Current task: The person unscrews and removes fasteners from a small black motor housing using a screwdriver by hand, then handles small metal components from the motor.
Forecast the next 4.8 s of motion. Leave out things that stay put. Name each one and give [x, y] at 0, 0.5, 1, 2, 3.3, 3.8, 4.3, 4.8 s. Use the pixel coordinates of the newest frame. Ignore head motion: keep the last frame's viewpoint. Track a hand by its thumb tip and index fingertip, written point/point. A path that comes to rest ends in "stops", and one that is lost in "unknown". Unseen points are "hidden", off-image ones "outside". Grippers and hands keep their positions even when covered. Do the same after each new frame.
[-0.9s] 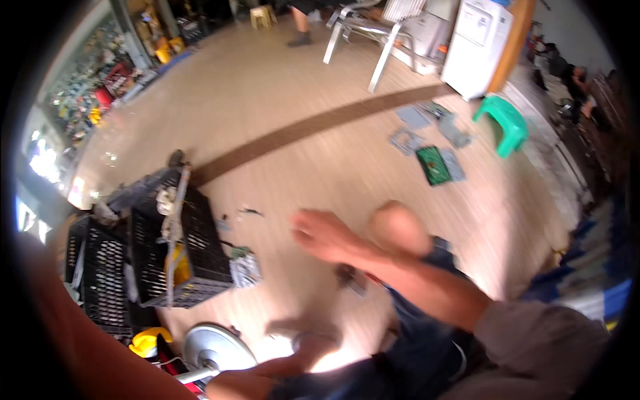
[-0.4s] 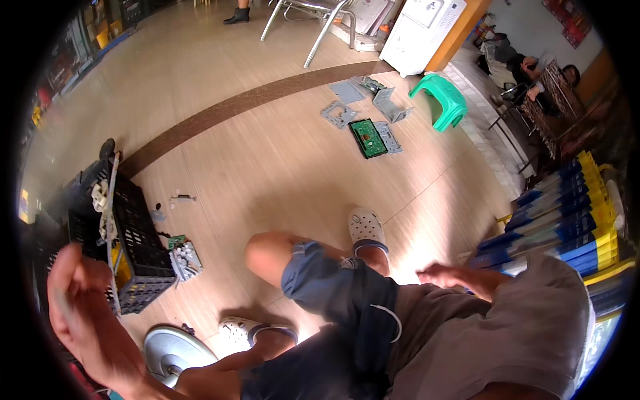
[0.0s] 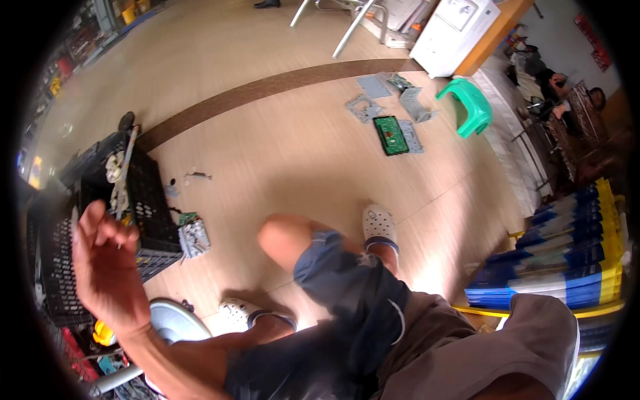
left hand: [72, 236]/[92, 201] [82, 247]/[103, 214] [124, 270]/[139, 251] [251, 264]/[238, 251] [275, 258]/[263, 245] [285, 243]/[267, 229] [315, 254]/[295, 244] [357, 293]/[340, 288]
right hand: [414, 278]/[409, 289] [423, 277]/[413, 287] [449, 281]/[434, 287] [420, 270]/[403, 282] [406, 275]/[403, 278] [408, 297]/[407, 295] [400, 289]/[405, 299] [391, 286]/[393, 292]

